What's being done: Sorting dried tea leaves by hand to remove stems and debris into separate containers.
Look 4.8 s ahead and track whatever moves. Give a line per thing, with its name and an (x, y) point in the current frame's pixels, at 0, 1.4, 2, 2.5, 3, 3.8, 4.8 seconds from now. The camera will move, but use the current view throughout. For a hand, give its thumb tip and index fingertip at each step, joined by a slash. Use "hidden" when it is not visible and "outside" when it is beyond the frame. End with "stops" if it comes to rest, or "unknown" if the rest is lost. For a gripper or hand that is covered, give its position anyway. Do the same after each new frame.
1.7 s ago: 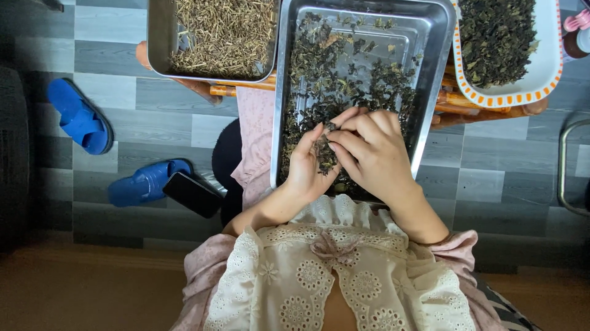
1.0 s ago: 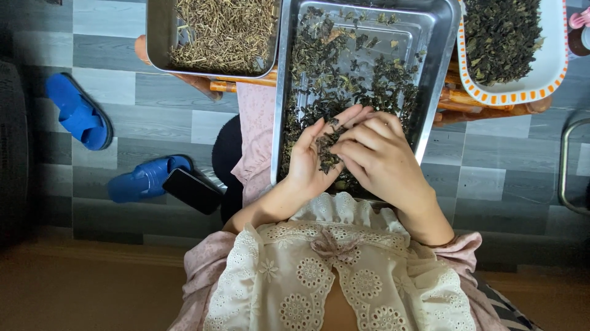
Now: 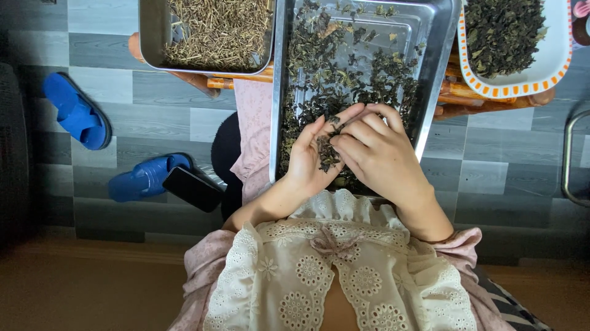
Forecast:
left hand: (319, 119)/(357, 105) (311, 115)/(353, 99) (311, 116)/(355, 101) (311, 115)/(354, 100) (309, 115)/(353, 99) (313, 115)/(349, 95) (318, 119)/(354, 100)
right hand: (335, 141)/(338, 143) (345, 163)/(340, 162) (344, 151)/(341, 147) (353, 145)/(345, 138) (354, 147)/(332, 139) (342, 166)/(324, 168) (337, 153)/(337, 151)

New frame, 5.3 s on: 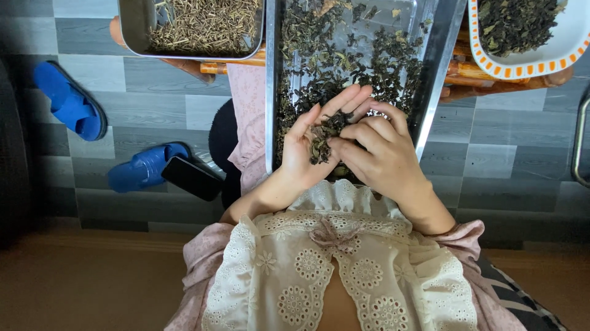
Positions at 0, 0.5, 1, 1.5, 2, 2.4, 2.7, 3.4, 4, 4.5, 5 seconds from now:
left hand: (317, 107)/(356, 85) (318, 108)/(356, 86) (317, 109)/(358, 89) (318, 109)/(358, 89) (318, 110)/(359, 89) (317, 109)/(358, 89) (319, 112)/(359, 91) (323, 113)/(359, 95) stops
right hand: (336, 145)/(336, 143) (334, 146)/(333, 141) (334, 143)/(338, 146) (329, 146)/(334, 145) (339, 141)/(341, 141) (355, 131)/(347, 127) (334, 145)/(335, 140) (345, 136)/(345, 136) (367, 123)/(365, 127) (343, 136)/(346, 138) (341, 148)/(341, 143)

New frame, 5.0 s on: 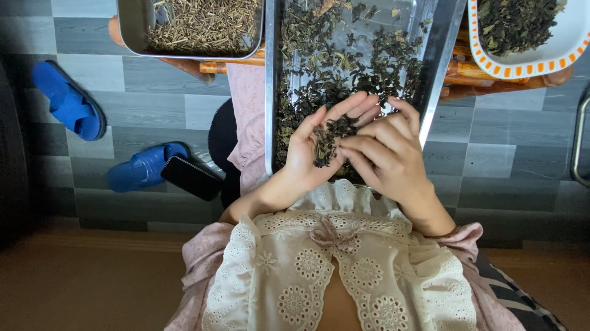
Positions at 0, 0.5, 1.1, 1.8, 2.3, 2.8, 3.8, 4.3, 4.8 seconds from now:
left hand: (322, 110)/(363, 93) (322, 111)/(361, 94) (321, 110)/(361, 93) (318, 105)/(357, 90) (311, 101)/(355, 80) (313, 105)/(359, 84) (335, 120)/(361, 108) (340, 122)/(363, 115) (343, 117)/(366, 111)
right hand: (340, 146)/(340, 141) (335, 151)/(334, 144) (377, 134)/(376, 125) (545, 56)/(548, 33) (341, 155)/(329, 139) (345, 131)/(342, 124) (340, 127)/(343, 127) (356, 130)/(355, 134) (369, 118)/(372, 123)

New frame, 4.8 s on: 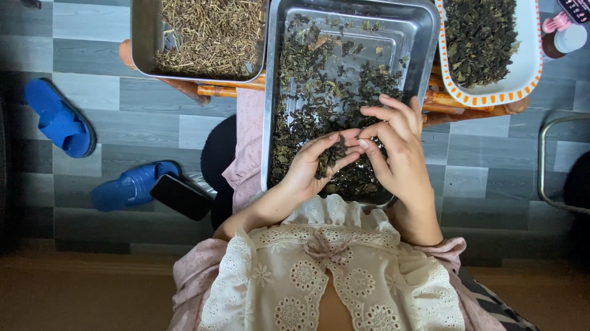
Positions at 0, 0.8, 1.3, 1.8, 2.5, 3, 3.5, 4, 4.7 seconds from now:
handful of dried tea leaves: (331, 156) (329, 155) (329, 156) (325, 150) (327, 154) (327, 150) (327, 147) (322, 147) (322, 144)
left hand: (336, 136)/(356, 131) (332, 134)/(349, 132) (330, 134)/(347, 136) (322, 126)/(346, 122) (324, 130)/(350, 131) (331, 126)/(348, 127) (327, 130)/(346, 129) (314, 120)/(345, 106) (313, 119)/(347, 102)
right hand: (360, 137)/(362, 141) (355, 139)/(359, 142) (352, 140)/(355, 144) (350, 160)/(349, 150) (290, 223)/(283, 216) (282, 221)/(286, 218) (317, 175)/(310, 165) (346, 156)/(345, 152) (340, 162)/(326, 144)

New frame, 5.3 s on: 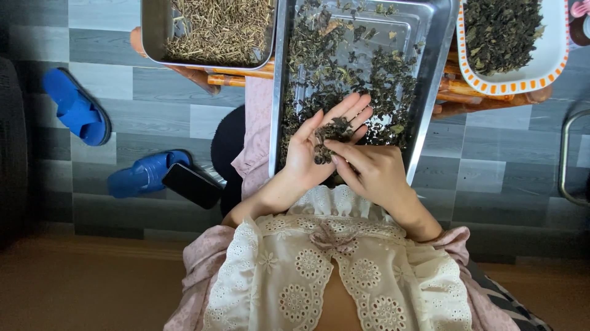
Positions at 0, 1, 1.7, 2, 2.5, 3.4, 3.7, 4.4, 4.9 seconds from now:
handful of dried tea leaves: (330, 138) (332, 140) (334, 140) (333, 141) (337, 148) (341, 155) stops
left hand: (321, 112)/(357, 95) (329, 118)/(363, 105) (331, 122)/(362, 107) (331, 123)/(364, 108) (335, 128)/(362, 117) (355, 136)/(367, 122) (352, 131)/(364, 120) (351, 130)/(361, 123) (350, 130)/(359, 125)
right hand: (341, 156)/(327, 143) (341, 150)/(337, 147) (339, 149)/(340, 154) (337, 149)/(338, 152) (359, 139)/(354, 138) (368, 131)/(367, 132) (370, 127)/(365, 131) (368, 125)/(368, 139) (370, 127)/(371, 141)

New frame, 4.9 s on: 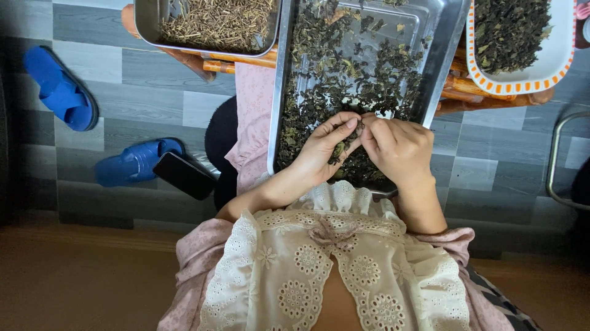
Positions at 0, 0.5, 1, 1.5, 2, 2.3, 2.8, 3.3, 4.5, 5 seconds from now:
left hand: (353, 123)/(362, 118) (352, 124)/(360, 120) (356, 123)/(366, 120) (357, 128)/(368, 125) (351, 121)/(365, 120) (355, 124)/(372, 124) (359, 129)/(368, 130) (354, 126)/(362, 129) (359, 126)/(371, 117) (361, 126)/(367, 121)
right hand: (374, 120)/(375, 135) (375, 120)/(373, 133) (375, 123)/(367, 117) (376, 124)/(377, 135) (376, 126)/(378, 137) (376, 124)/(384, 139) (381, 123)/(387, 141) (389, 122)/(383, 126) (376, 125)/(375, 127) (380, 123)/(378, 119)

